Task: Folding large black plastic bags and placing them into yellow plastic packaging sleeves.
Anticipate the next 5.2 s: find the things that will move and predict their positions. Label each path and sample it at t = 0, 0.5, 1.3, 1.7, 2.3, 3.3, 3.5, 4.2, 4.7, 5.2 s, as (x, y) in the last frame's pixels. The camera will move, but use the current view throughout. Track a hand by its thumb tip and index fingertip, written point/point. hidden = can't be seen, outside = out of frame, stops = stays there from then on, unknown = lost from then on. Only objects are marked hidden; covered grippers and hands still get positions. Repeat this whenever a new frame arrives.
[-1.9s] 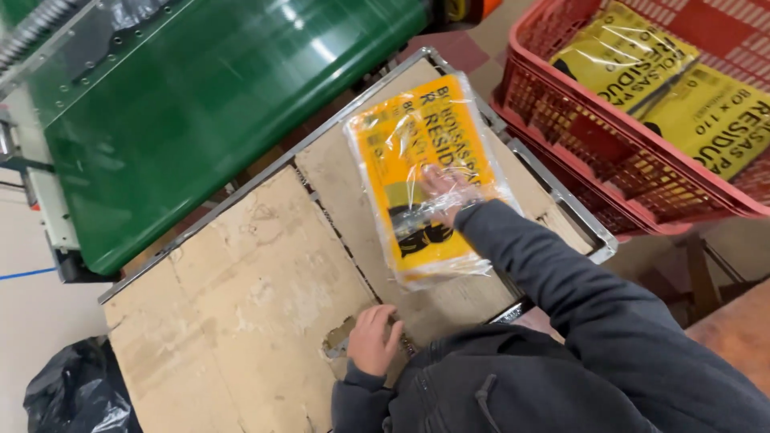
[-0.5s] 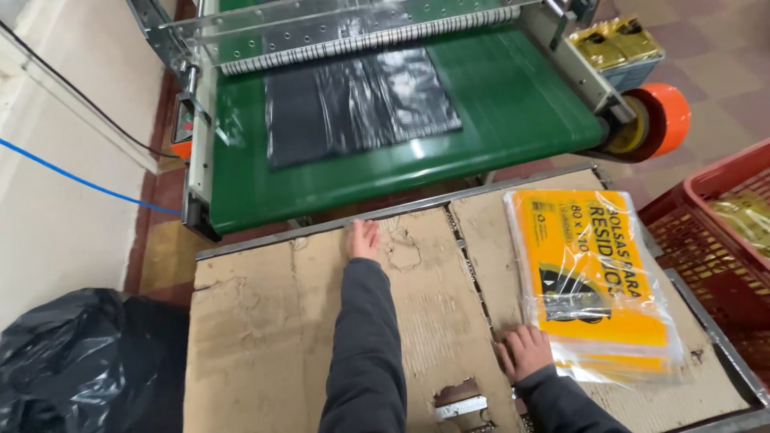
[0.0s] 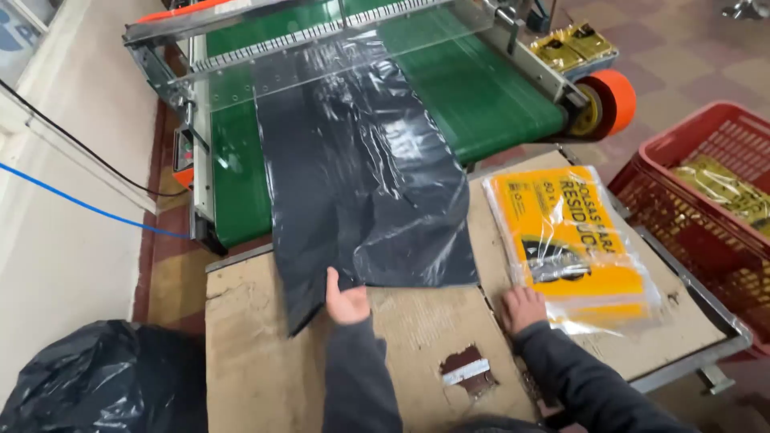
large black plastic bag: (359, 168) (372, 325) (396, 266) (397, 269) (389, 290) (411, 324) (414, 328) (407, 315) (400, 339) (404, 329)
left hand: (332, 268)/(352, 257) outside (295, 399)/(281, 415) (296, 425)/outside (383, 313)/(368, 291) (260, 256)/(282, 258) (285, 281)/(277, 281) (282, 327)/(280, 318) (399, 343)/(384, 316) (341, 427)/(327, 387)
right hand: (499, 307)/(502, 297) (532, 374)/(530, 368) (541, 312)/(546, 297) (551, 323)/(558, 300) (467, 250)/(475, 227) (488, 224)/(482, 216) (488, 222)/(479, 220) (506, 235)/(499, 233) (417, 327)/(410, 303) (440, 359)/(436, 319)

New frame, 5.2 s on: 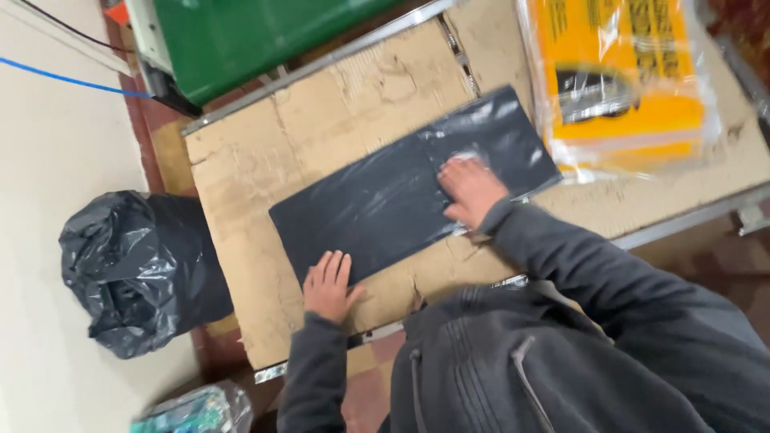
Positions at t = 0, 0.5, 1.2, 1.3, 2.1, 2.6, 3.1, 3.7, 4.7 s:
large black plastic bag: (411, 186) (437, 228) (465, 206) (480, 200) (511, 219) (507, 187) (608, 97) (508, 256) (449, 242)
yellow printed packaging sleeve: (620, 66) (620, 66) (620, 66) (620, 66) (605, 40) (613, 88) (427, 135) (397, 136) (386, 145)
left hand: (360, 280)/(341, 250) (399, 242)/(399, 243) (427, 166)/(404, 152) (438, 165)/(422, 153) (597, 116)/(595, 110) (520, 104)/(526, 96) (404, 211)/(402, 198) (423, 191)/(404, 176) (378, 252)/(370, 224)
right hand: (450, 212)/(443, 172) (450, 275)/(439, 265) (514, 229)/(525, 216) (526, 204)/(554, 166) (528, 223)/(523, 206) (551, 193)/(542, 181) (631, 142)/(648, 121) (568, 256)/(556, 243) (472, 164)/(475, 162)

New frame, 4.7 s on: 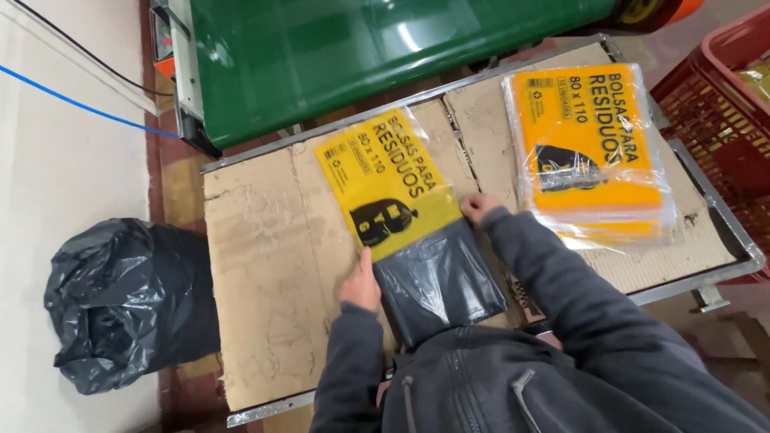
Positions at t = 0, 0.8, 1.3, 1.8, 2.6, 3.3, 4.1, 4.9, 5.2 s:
large black plastic bag: hidden outside outside outside outside (345, 3) (376, 218) (384, 168) (381, 203)
yellow printed packaging sleeve: (387, 183) (527, 266) outside outside hidden hidden hidden hidden hidden
right hand: (462, 209)/(465, 209) (544, 302)/(543, 242) outside (705, 184)/(710, 187) (469, 208)/(477, 212) (464, 205)/(471, 209) (525, 278)/(527, 273) (513, 220)/(516, 218) (519, 242)/(526, 236)

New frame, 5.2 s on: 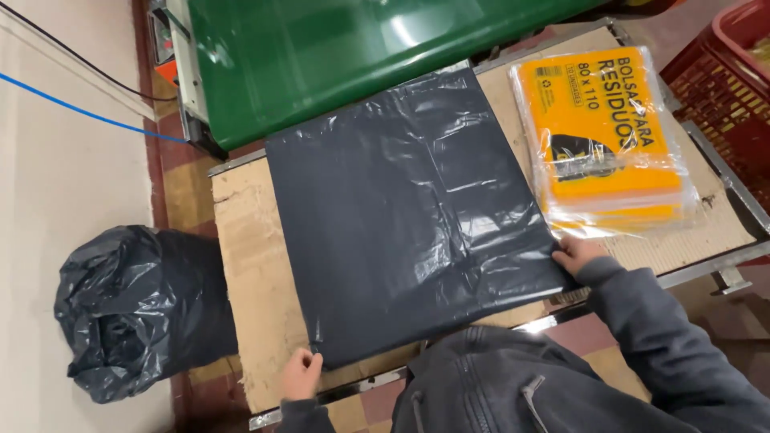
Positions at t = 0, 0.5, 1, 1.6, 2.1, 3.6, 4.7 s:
large black plastic bag: (403, 216) (394, 214) (401, 190) (419, 233) (400, 206) (433, 263) (510, 236)
left hand: (316, 347)/(310, 355) (440, 198)/(424, 168) (397, 147)/(398, 135) (291, 199)/(278, 188) (275, 198)/(270, 191) (405, 327)/(394, 325) (478, 209)/(473, 198)
right hand: (552, 250)/(558, 244) (464, 127)/(486, 102) (458, 72)/(461, 62) (513, 125)/(499, 123) (506, 124)/(503, 116) (422, 326)/(412, 314) (545, 224)/(568, 178)

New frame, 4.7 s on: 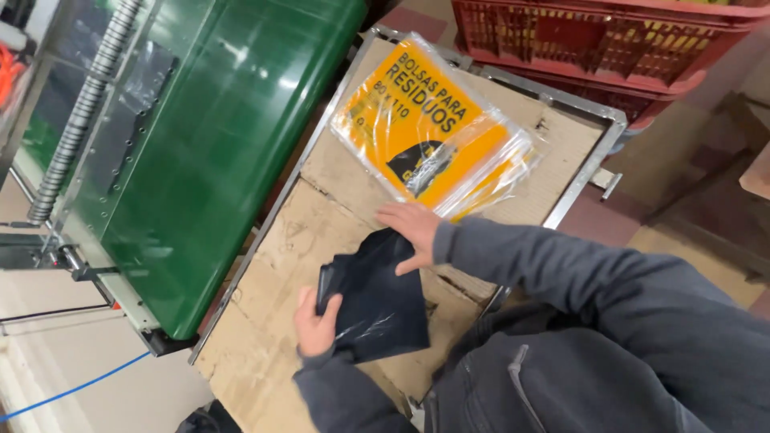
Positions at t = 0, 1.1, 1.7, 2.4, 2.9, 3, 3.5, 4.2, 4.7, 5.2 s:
large black plastic bag: (377, 298) (450, 277) (342, 224) (453, 304) (399, 293) (390, 331) (400, 343) hidden hidden hidden
yellow printed packaging sleeve: (419, 126) (421, 127) (383, 285) (301, 311) (283, 299) (290, 299) (316, 303) (335, 286) (358, 303) outside
left hand: (340, 295)/(331, 289) (408, 169)/(410, 167) (321, 372)/(320, 368) (346, 329)/(334, 329) (345, 352)/(334, 350) (336, 360)/(326, 356) (356, 391)/(339, 375) (359, 369)/(345, 359) (408, 370)/(392, 360) (410, 311)/(396, 304)
right hand: (397, 265)/(382, 219) (467, 277)/(453, 268) (435, 220)/(425, 212) (489, 283)/(480, 271) (440, 314)/(436, 306) (444, 345)/(441, 347) (389, 267)/(393, 260) (414, 261)/(417, 266) (379, 304)/(376, 310) outside

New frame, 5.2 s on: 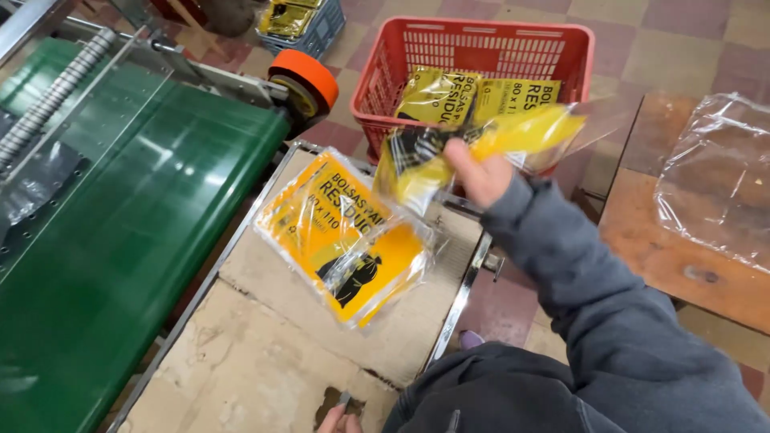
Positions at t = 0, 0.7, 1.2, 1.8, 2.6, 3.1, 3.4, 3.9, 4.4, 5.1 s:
large black plastic bag: (30, 174) (30, 174) (30, 174) outside outside outside outside (224, 422) (244, 416) (259, 431)
yellow printed packaging sleeve: (475, 147) (416, 92) hidden hidden hidden hidden hidden hidden hidden hidden
left hand: (350, 426)/(334, 419) (319, 363)/(314, 358) (218, 365)/(219, 364) (149, 401)/(164, 376) unknown
right hand: (452, 144)/(440, 148) (355, 308)/(365, 308) (325, 378)/(332, 371) (321, 382)/(325, 376) (388, 418)/(388, 409) (307, 305)/(313, 299) (366, 348)/(371, 335) (338, 340)/(343, 324) (233, 285)/(253, 258) (288, 294)/(275, 302)

